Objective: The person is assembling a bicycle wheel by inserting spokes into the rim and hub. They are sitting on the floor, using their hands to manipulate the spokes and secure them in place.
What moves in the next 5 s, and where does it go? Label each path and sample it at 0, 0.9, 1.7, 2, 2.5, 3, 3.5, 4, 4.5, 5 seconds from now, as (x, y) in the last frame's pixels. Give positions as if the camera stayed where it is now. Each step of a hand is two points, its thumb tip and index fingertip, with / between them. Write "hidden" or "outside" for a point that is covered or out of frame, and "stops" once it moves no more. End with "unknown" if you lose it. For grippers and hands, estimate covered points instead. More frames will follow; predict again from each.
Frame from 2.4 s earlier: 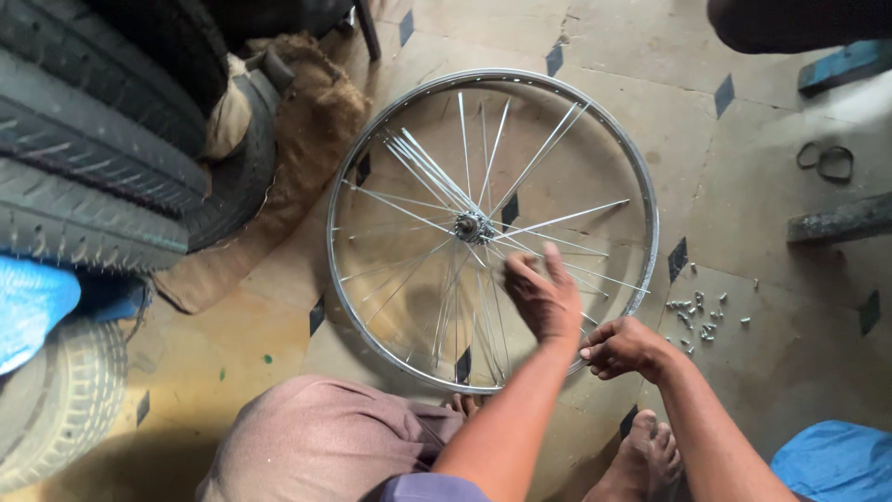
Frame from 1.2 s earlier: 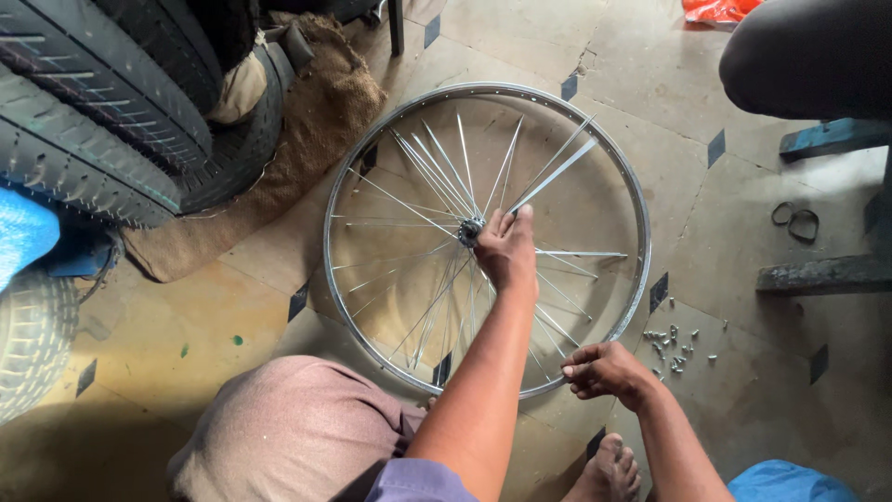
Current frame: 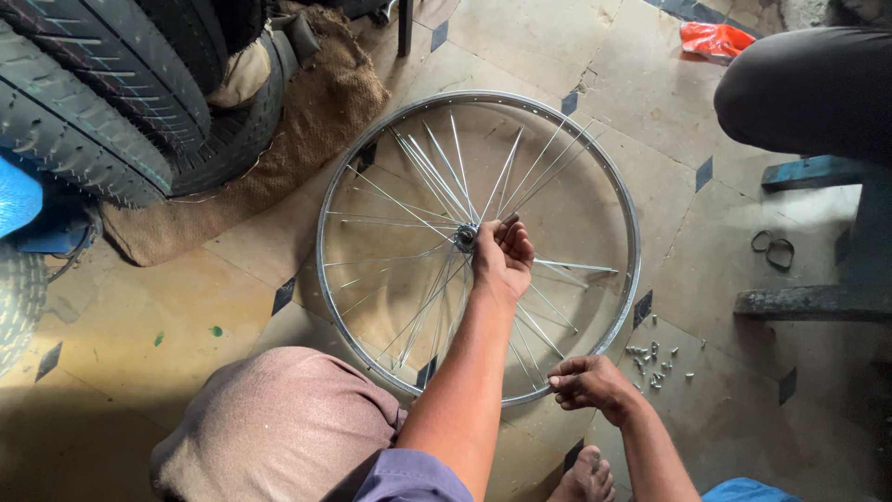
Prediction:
silver spoked bicycle wheel: (475, 243) (477, 243) (483, 234) (485, 233) (483, 228) stops
left hand: (498, 221)/(511, 219) (502, 207)/(514, 210) (541, 252)/(547, 265) (527, 240)/(534, 251) (556, 268)/(545, 230) (515, 230)/(525, 223) (537, 228)/(534, 230) (539, 245)/(520, 228) (545, 253)/(535, 233) (554, 259)/(541, 255)
right hand: (553, 380)/(554, 379) (555, 381)/(554, 380) (561, 378)/(559, 376) (560, 375)/(558, 375) (570, 368)/(570, 368) (576, 365)/(577, 365) (577, 362)/(577, 362) (578, 369)/(577, 367) (579, 368)/(579, 369) (589, 370)/(587, 369)

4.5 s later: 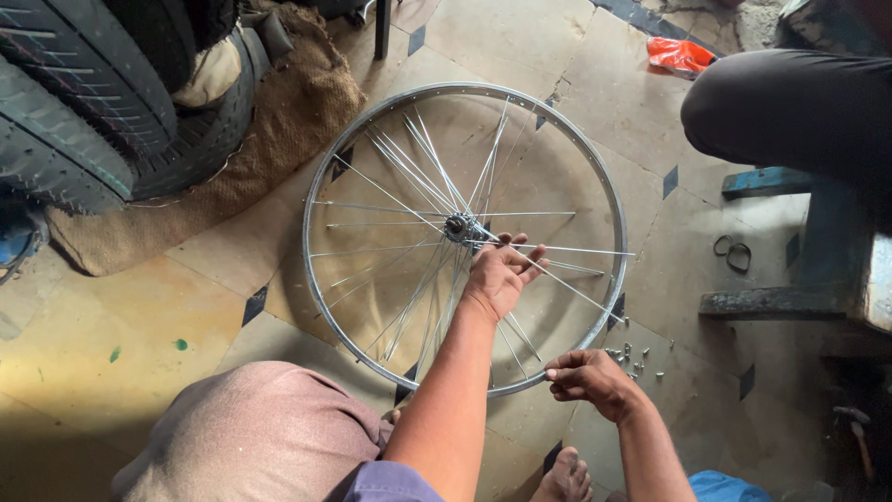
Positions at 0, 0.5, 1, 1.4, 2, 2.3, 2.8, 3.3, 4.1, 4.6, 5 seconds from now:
left hand: (517, 259)/(507, 240) (526, 265)/(514, 261) (530, 266)/(517, 264) (577, 329)/(581, 329) (582, 329)/(585, 326) (584, 328)/(586, 325) (586, 325)/(584, 322) (581, 341)/(579, 328) (586, 341)/(580, 335) (544, 369)/(546, 366) (557, 331)/(550, 317)
right hand: (550, 373)/(550, 373) (560, 374)/(558, 373) (564, 376)/(563, 373) (585, 375)/(583, 372) (599, 343)/(600, 338) (594, 343)/(596, 338) (605, 341)/(604, 328) (608, 333)/(605, 337) (600, 392)/(614, 391) (606, 338)/(607, 335) (573, 352)/(573, 344)

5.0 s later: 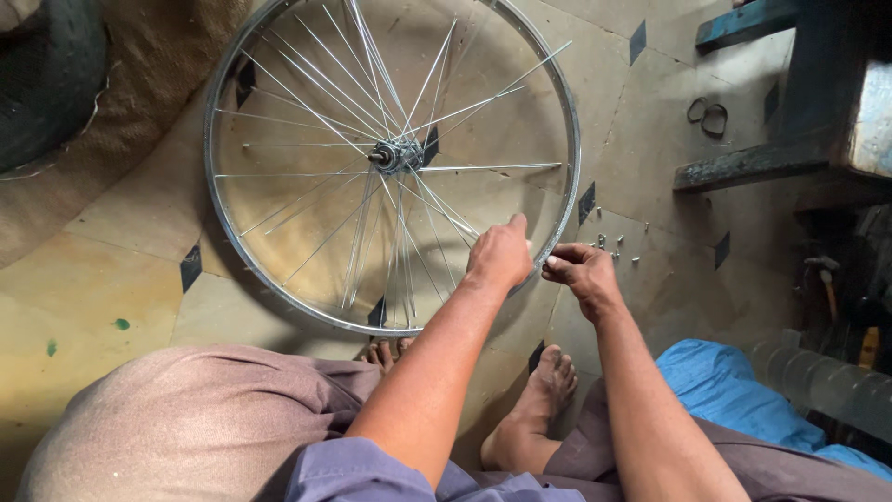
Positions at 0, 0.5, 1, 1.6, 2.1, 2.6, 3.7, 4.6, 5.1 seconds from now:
silver spoked bicycle wheel: (392, 156) (390, 153) (389, 145) (397, 147) (394, 150) (396, 149) (422, 155) (405, 156) (392, 164)
left hand: (528, 243)/(521, 228) (539, 247)/(537, 245) (556, 228)/(553, 228) (559, 234)/(555, 219) (560, 235)/(551, 218) (556, 239)/(548, 231) (569, 239)/(559, 223) (543, 259)/(539, 246) (452, 157)/(432, 160)
right hand: (550, 260)/(549, 251) (554, 258)/(552, 252) (565, 240)/(579, 216) (588, 218)/(581, 221) (594, 232)/(595, 244) (567, 278)/(575, 274) (588, 261)/(595, 268) (574, 211)/(568, 208) (539, 276)/(532, 276)

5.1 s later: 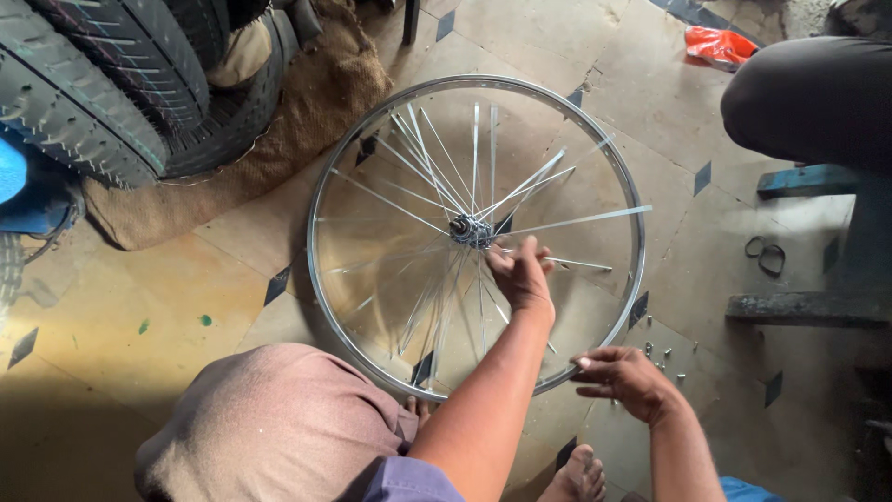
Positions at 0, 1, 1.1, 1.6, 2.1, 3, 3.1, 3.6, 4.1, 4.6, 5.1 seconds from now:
left hand: (528, 238)/(508, 238) (564, 254)/(558, 236) (561, 252)/(551, 237) (543, 231)/(537, 239) (582, 268)/(576, 249) (596, 290)/(594, 284) (616, 314)/(623, 304) (624, 316)/(622, 309) (633, 309)/(630, 303) stops
right hand: (585, 362)/(578, 362) (607, 360)/(599, 360) (606, 358)/(598, 359) (603, 355)/(596, 354) (613, 347)/(607, 347) (658, 323)/(639, 320) (650, 324)/(632, 322) (634, 327)/(636, 321) (647, 316)/(650, 309) (645, 322)/(650, 312) (663, 310)/(662, 304)

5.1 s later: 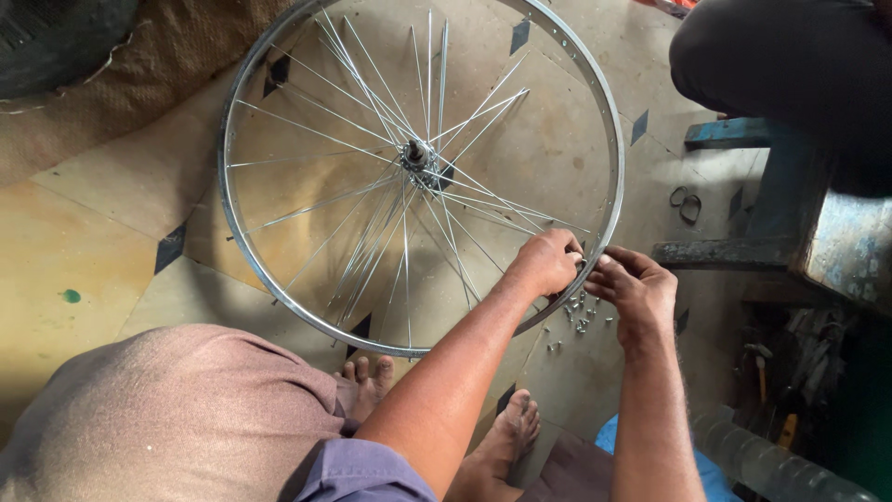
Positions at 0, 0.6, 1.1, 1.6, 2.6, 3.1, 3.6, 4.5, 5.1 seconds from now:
silver spoked bicycle wheel: (418, 160) (420, 163) (420, 162) (421, 159) (403, 161) (403, 160) (407, 159) (397, 162) (399, 164)
left hand: (578, 257)/(575, 255) (578, 265)/(567, 258) (578, 256)/(564, 255) (568, 265)/(560, 259) (568, 244)/(562, 222) (573, 236)/(568, 235) (581, 234)/(576, 233) (580, 227)/(570, 223) (575, 238)/(568, 232)
right hand: (607, 258)/(605, 251) (601, 262)/(596, 263) (552, 317)/(559, 312) (550, 313)/(551, 313) (566, 280)/(565, 272) (586, 249)/(589, 238) (596, 242)/(607, 220) (602, 233)/(598, 227) (548, 342)/(564, 342)

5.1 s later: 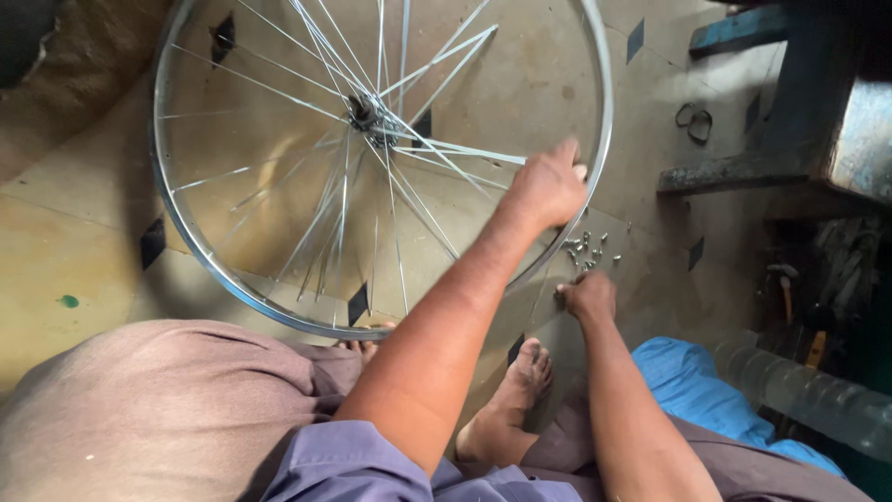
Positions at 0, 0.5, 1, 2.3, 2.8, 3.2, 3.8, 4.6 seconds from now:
silver spoked bicycle wheel: (375, 120) (394, 120) (391, 128) (411, 126) (433, 133) (437, 137) (451, 100) (450, 123)
left hand: (576, 177)/(569, 171) (583, 193)/(572, 180) (586, 185)/(571, 185) (603, 198)/(597, 181) outside (194, 3)/outside outside outside
right hand: (560, 287)/(577, 286) (579, 234)/(577, 234) (600, 210)/(593, 205) (635, 158)/(628, 153) (599, 171)/(600, 169) (622, 171)/(621, 171) (632, 155)/(632, 158) (619, 191)/(610, 197)

